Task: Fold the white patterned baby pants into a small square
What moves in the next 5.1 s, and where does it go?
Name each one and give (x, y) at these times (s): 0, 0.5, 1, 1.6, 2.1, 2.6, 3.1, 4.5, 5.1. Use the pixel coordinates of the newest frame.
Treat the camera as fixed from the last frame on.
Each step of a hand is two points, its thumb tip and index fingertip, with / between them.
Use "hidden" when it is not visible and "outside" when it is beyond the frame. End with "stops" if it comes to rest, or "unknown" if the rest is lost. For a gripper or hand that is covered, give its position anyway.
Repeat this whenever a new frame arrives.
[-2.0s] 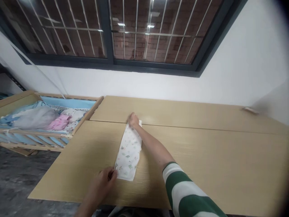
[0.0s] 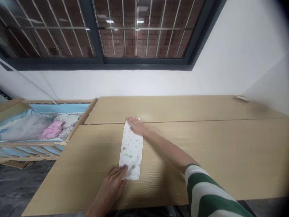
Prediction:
white patterned baby pants: (131, 149) (133, 150) (139, 170) (137, 149) (135, 145) (136, 148) (136, 148) (137, 137) (136, 138)
left hand: (123, 178)/(129, 168) (124, 182)/(129, 178) (128, 208)/(137, 209) (129, 134)/(127, 137) (140, 157)/(135, 146) (143, 173)/(136, 158) (134, 167)/(136, 158) (129, 139)/(128, 135) (134, 144)/(129, 132)
right hand: (130, 129)/(127, 121) (135, 208)/(132, 174) (151, 209)/(140, 204) (142, 133)/(142, 131) (135, 140)/(132, 131) (130, 150)/(125, 142) (132, 137)/(130, 127) (145, 135)/(147, 129) (137, 144)/(141, 130)

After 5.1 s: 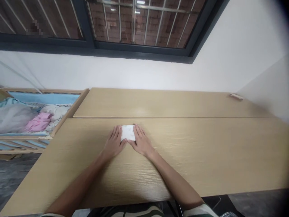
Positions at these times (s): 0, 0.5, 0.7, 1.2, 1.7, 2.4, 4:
white patterned baby pants: (128, 133) (130, 133) (129, 132) (130, 132) (131, 143) stops
left hand: (126, 139)/(122, 127) (127, 141)/(125, 129) (128, 141)/(125, 129) (123, 136)/(126, 133) (127, 146)/(123, 139) (135, 162)/(132, 149) (121, 144)/(116, 149)
right hand: (129, 140)/(134, 125) (134, 140)/(137, 124) (135, 140)/(134, 126) (136, 134)/(135, 128) (130, 132)/(131, 129) (128, 135)/(124, 130) (130, 132)/(129, 133)

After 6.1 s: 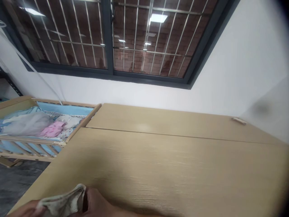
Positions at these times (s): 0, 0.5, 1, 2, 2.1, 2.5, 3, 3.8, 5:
white patterned baby pants: (63, 203) (55, 205) (121, 164) (131, 153) (130, 153) (131, 150) (131, 150) (131, 150) (115, 155)
right hand: outside/(53, 214) (78, 209)/(72, 201) (139, 140)/(138, 137) (146, 131)/(144, 129) (146, 130)/(144, 129) (146, 128)/(144, 127) (145, 128)/(145, 127) (145, 128)/(146, 127) (124, 122)/(122, 124)

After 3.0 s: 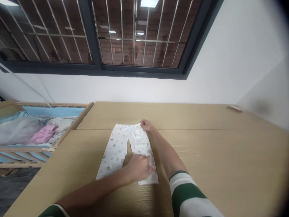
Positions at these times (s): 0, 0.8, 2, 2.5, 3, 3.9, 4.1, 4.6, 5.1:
white patterned baby pants: (126, 148) (125, 149) (105, 158) (105, 157) (105, 157) (105, 157) (105, 157) (105, 157) (117, 156)
right hand: (141, 125)/(141, 123) (141, 124)/(141, 123) (117, 121)/(115, 122) (87, 183)/(82, 171) (98, 184)/(92, 173) unknown

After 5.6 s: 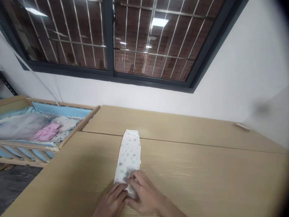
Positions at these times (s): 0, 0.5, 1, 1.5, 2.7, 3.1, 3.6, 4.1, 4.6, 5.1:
white patterned baby pants: (129, 160) (132, 169) (136, 180) (141, 170) (139, 154) (139, 154) (139, 154) (139, 154) (137, 157) (135, 152)
left hand: (123, 195)/(129, 195) (130, 212)/(131, 205) (124, 215)/(127, 216) (127, 169)/(125, 171) (143, 190)/(141, 173) (142, 188)/(142, 169) (142, 188)/(141, 168) (143, 189)/(141, 168) (128, 167)/(131, 166) (126, 164)/(128, 168)
right hand: (126, 199)/(124, 181) (136, 205)/(130, 200) outside/(133, 214) (148, 170)/(144, 164) (123, 166)/(120, 156) (126, 150)/(125, 140) (127, 144)/(129, 136) (128, 144)/(130, 136) (130, 144)/(129, 136) (132, 164)/(133, 162)

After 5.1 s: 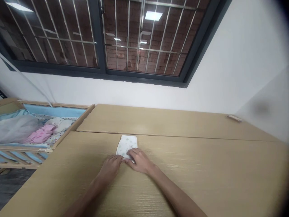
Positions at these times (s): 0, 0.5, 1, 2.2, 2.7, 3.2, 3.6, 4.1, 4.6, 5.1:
white patterned baby pants: (127, 147) (124, 156) (124, 156) (123, 150) (123, 150) (124, 150) (125, 149) (127, 153) (128, 157) (126, 159)
left hand: (121, 159)/(123, 163) (121, 162)/(121, 166) (121, 159)/(123, 153) (127, 157)/(123, 142) (125, 160)/(122, 145) (123, 163)/(122, 151) (123, 155)/(123, 149) (119, 150)/(122, 149) (126, 160)/(124, 154) (122, 162)/(117, 158)
right hand: (126, 159)/(128, 157) (126, 164)/(125, 162) (124, 155)/(125, 155) (125, 154)/(124, 141) (125, 161)/(124, 144) (129, 160)/(129, 145) (130, 157)/(127, 145) (128, 150)/(129, 141) (128, 150)/(130, 139) (126, 150)/(124, 144)

